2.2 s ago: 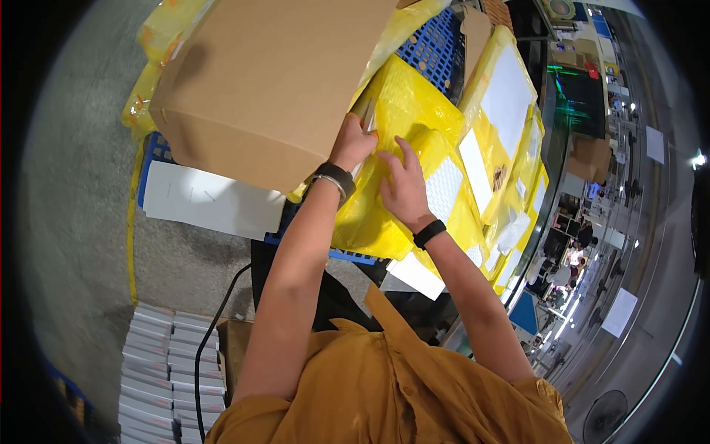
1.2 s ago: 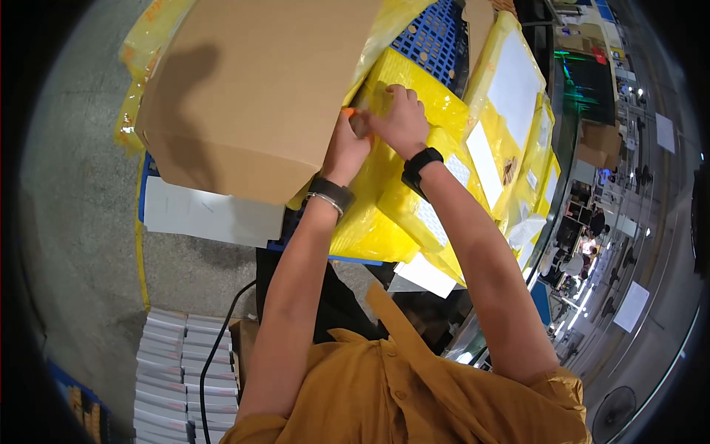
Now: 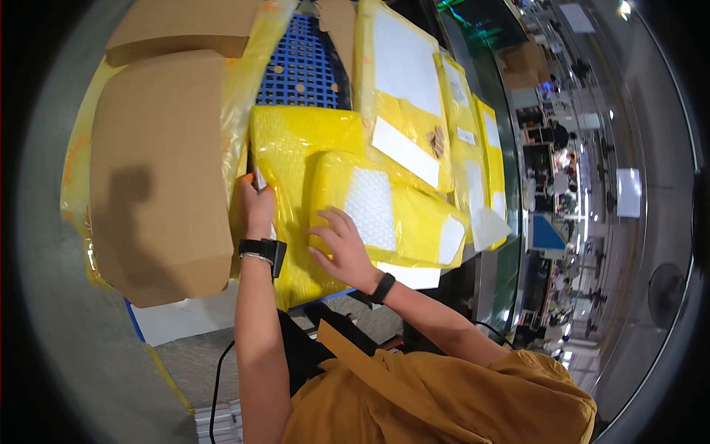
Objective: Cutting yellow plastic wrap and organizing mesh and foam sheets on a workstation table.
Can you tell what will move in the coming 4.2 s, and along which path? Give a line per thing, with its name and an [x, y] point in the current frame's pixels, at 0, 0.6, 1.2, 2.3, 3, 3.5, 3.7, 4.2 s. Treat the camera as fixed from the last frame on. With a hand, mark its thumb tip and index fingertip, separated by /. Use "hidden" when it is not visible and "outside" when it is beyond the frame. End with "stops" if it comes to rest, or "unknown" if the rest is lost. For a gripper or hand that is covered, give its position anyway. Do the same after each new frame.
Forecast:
stack of white patterned sheets: [260, 178] [245, 170] hidden [272, 231] [277, 251] [267, 245] [267, 241] [266, 247]
large yellow plastic wrap: [297, 194] [271, 201] [276, 207] [294, 207] [297, 213] [296, 209] stops
left hand: [271, 182]/[257, 174] [255, 179]/[250, 176] [257, 248]/[259, 245] [283, 255]/[287, 264] [281, 252]/[267, 255] [280, 262]/[273, 253] [279, 258]/[267, 252] [272, 252]/[260, 246]
right hand: [318, 247]/[315, 227] [350, 290]/[352, 274] [323, 315]/[319, 304] [300, 289]/[296, 284] [310, 297]/[310, 297] [304, 299]/[297, 294] [307, 300]/[301, 295] [319, 306]/[304, 295]

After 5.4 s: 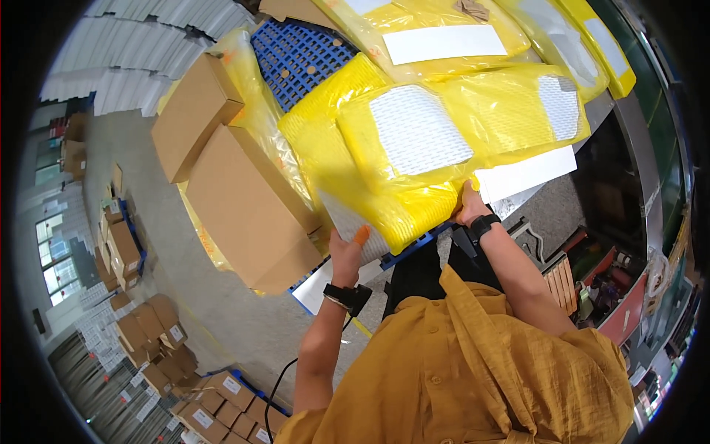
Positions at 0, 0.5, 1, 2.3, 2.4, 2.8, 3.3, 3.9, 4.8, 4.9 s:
stack of white patterned sheets: [353, 225] [340, 224] [336, 218] [324, 228] [329, 232] [330, 229] [326, 201] [327, 212] [336, 213] [334, 218]
large yellow plastic wrap: [349, 178] [349, 184] [349, 177] [332, 185] [335, 181] [336, 177] [341, 166] [335, 162] [401, 143] [398, 149]
left hand: [366, 227]/[352, 219] [350, 225]/[343, 211] [343, 221]/[337, 207] [323, 231]/[321, 222] [325, 234]/[321, 225] [332, 227]/[331, 218] [327, 199]/[337, 203] [364, 229]/[350, 213] [355, 226]/[348, 226] [355, 226]/[347, 226]
right hand: [466, 179]/[444, 182] [453, 174]/[443, 179] [455, 177]/[446, 184] [454, 179]/[461, 189] [458, 180]/[467, 188] [415, 237]/[431, 200] [368, 227]/[345, 200] [372, 229]/[345, 208] [478, 155]/[495, 152] [477, 156]/[492, 152]

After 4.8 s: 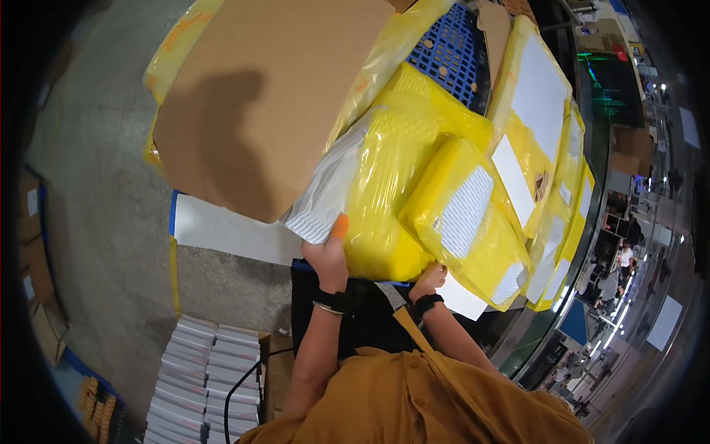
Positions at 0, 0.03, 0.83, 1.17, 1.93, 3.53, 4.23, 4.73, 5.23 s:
stack of white patterned sheets: [330, 189] [323, 190] [327, 171] [355, 177] [352, 167] [321, 172] [317, 180] [314, 169] [326, 158]
large yellow plastic wrap: [390, 183] [383, 184] [382, 185] [409, 156] [392, 193] [352, 170] [344, 172] [367, 168] [363, 168]
left hand: [336, 221]/[322, 210] [336, 221]/[324, 209] [343, 212]/[336, 202] [378, 222]/[367, 214] [370, 200]/[355, 189] [331, 196]/[316, 178] [324, 195]/[300, 163] [345, 220]/[321, 199] [346, 206]/[333, 195]
right hand: [438, 257]/[441, 263] [437, 256]/[440, 261] [430, 273]/[433, 276] [411, 290]/[427, 264] [365, 154]/[342, 150] [370, 275]/[388, 268] [411, 274]/[383, 277] [378, 253]/[340, 264] [412, 250]/[379, 246]

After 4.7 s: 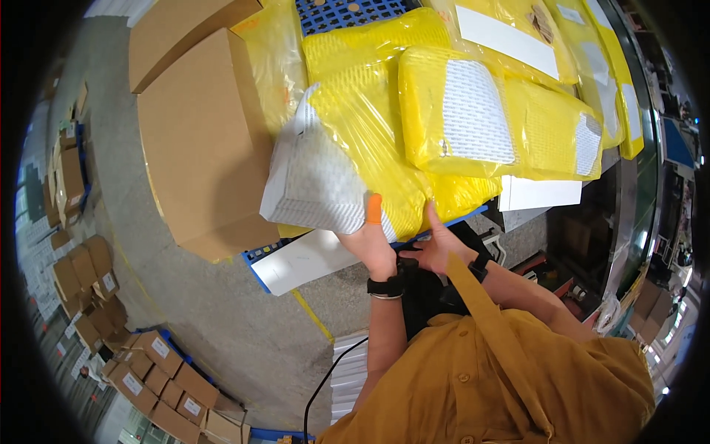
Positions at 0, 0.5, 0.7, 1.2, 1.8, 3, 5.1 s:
stack of white patterned sheets: [314, 178] [314, 164] [306, 168] [333, 192] [345, 209] [352, 204] [346, 258]
large yellow plastic wrap: [372, 133] [381, 131] [368, 141] [359, 128] [368, 119] [378, 114] [378, 114]
left hand: [368, 198]/[340, 194] [359, 187]/[345, 185] [337, 180]/[325, 177] [370, 216]/[353, 215] [384, 247]/[363, 246] [322, 163]/[280, 165] [319, 293]/[299, 283]
right hand: [430, 200]/[412, 226] [473, 171]/[445, 184] [460, 176]/[442, 190] [471, 176]/[444, 186] [475, 173]/[441, 180] [400, 217]/[377, 221] [389, 289]/[388, 264]

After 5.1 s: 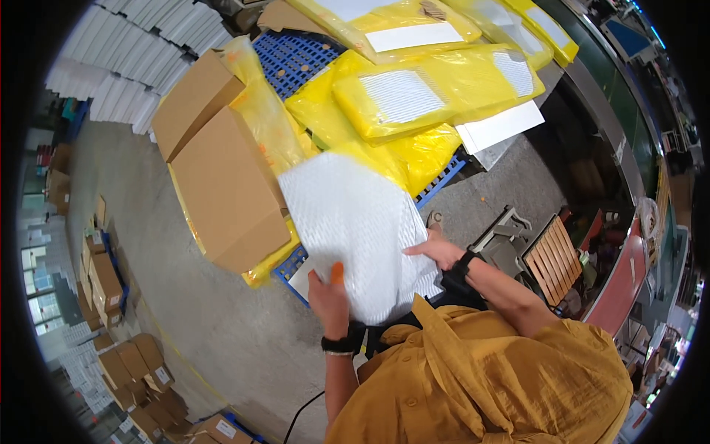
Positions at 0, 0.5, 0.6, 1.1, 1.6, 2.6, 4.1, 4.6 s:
stack of white patterned sheets: [357, 233] [381, 252] [400, 236] [506, 161] [553, 120] [577, 112] [595, 102] [591, 100]
left hand: [341, 263]/[324, 265] [410, 326]/[383, 325] [434, 320]/[407, 317] [518, 217]/[496, 208] [561, 133]/[545, 119] [579, 107]/[571, 102] [404, 129]/[386, 129] [516, 44]/[503, 24]
right hand: [405, 253]/[399, 236] [449, 272]/[432, 250] [471, 264]/[454, 241] [541, 216]/[534, 199] [570, 168]/[565, 159] [599, 128]/[594, 131] [599, 140]/[601, 139] [608, 124]/[608, 119]

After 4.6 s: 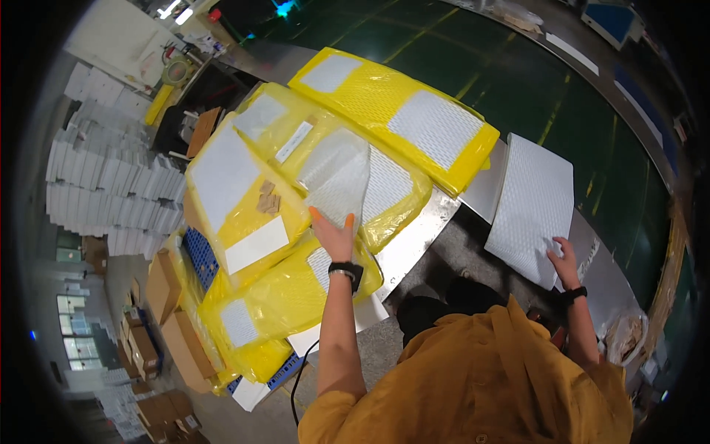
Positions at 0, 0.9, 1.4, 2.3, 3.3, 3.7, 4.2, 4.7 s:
stack of white patterned sheets: [532, 209] [539, 187] stops
loose translucent white sheet: [336, 178] [355, 183] [362, 200] [359, 197] [364, 204] [359, 198] [363, 185] [366, 185]
left hand: [351, 218]/[318, 207] [400, 216]/[405, 219] [261, 123]/[247, 128] [274, 106]/[263, 96] [281, 127]/[265, 125] [276, 122]/[261, 120] [361, 190]/[354, 167] [368, 186]/[355, 166]
right hand: [549, 253]/[554, 240] [392, 201]/[383, 186] [392, 211]/[377, 196] [390, 201]/[377, 189] [399, 212]/[391, 196] [409, 201]/[396, 189] [410, 200]/[401, 181] [407, 238]/[399, 223]

